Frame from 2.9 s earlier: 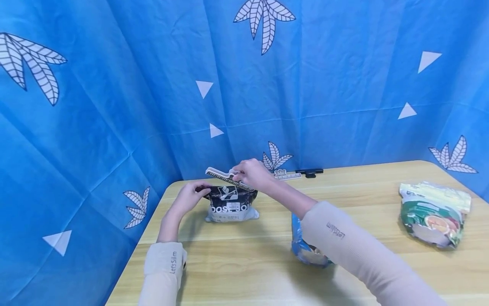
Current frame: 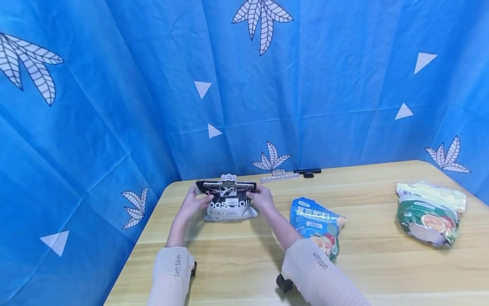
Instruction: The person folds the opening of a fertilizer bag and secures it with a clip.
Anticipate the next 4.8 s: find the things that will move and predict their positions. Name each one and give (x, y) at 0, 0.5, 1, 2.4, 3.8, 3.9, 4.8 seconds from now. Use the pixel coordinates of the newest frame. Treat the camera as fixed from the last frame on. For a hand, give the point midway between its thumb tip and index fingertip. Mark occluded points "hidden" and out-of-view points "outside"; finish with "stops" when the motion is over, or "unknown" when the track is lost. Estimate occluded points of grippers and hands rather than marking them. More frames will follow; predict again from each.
black and white soil bag: (229, 202) (228, 202) (226, 204) (222, 213) stops
piano-key patterned clip: (228, 184) (229, 182) (227, 183) (225, 193) stops
left hand: (203, 192) (203, 194) (200, 200) (202, 214) (207, 204) (215, 196) (283, 215)
right hand: (245, 192) (245, 200) (239, 216) (233, 219) (240, 217) (243, 210) (339, 212)

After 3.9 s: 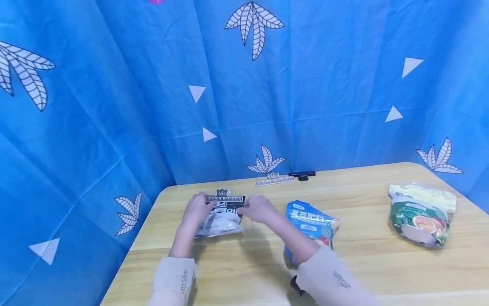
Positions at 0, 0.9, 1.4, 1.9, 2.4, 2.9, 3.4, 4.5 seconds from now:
blue fertilizer bag: (313, 228) (313, 228) (310, 233) (308, 232) (305, 232) (304, 222) (303, 209) (297, 195)
left hand: (210, 200) (278, 218) (291, 229) (283, 225) (277, 220) (275, 207) (273, 193) (273, 188)
right hand: (238, 213) (333, 214) (333, 228) (329, 221) (323, 215) (324, 200) (323, 185) (325, 181)

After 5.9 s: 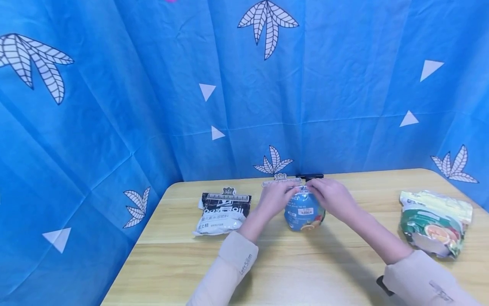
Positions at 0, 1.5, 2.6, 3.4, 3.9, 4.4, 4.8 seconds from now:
right hand: (305, 188) (302, 194) (304, 193) (313, 190) (323, 189) (327, 189) (313, 191)

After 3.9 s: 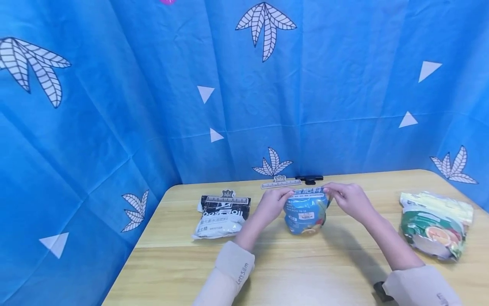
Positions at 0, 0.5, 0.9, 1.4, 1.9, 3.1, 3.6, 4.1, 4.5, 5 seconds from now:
left hand: (292, 191) (289, 195) (298, 194) (302, 199) (302, 199) (300, 191) (299, 192) (298, 192) (295, 192) (292, 192)
right hand: (322, 192) (326, 191) (313, 193) (310, 198) (312, 197) (310, 195) (314, 193) (316, 193) (320, 192) (322, 192)

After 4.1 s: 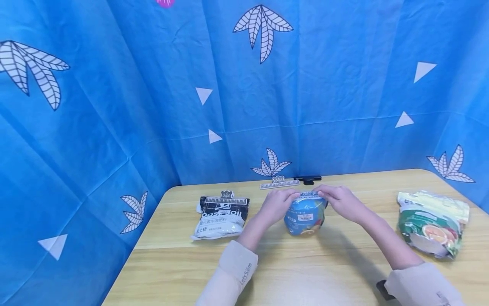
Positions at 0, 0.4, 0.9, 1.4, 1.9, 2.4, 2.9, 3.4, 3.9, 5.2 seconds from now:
right hand: (314, 193) (317, 192) (320, 192) (314, 195) (306, 198) (306, 198) (306, 199) (305, 199) (304, 195) (315, 195)

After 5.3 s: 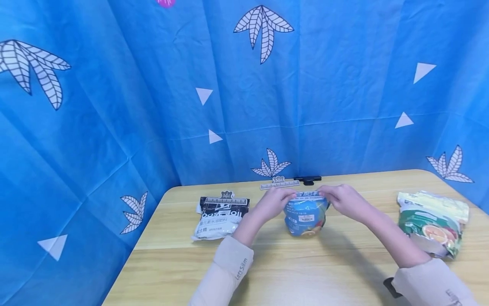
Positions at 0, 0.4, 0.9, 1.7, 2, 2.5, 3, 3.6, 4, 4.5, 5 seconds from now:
blue fertilizer bag: (306, 214) (305, 214) (303, 214) (290, 213) stops
left hand: (295, 196) (294, 197) (289, 200) (273, 199) stops
right hand: (317, 195) (322, 196) (320, 198) (304, 198) (307, 176) (307, 178) unknown

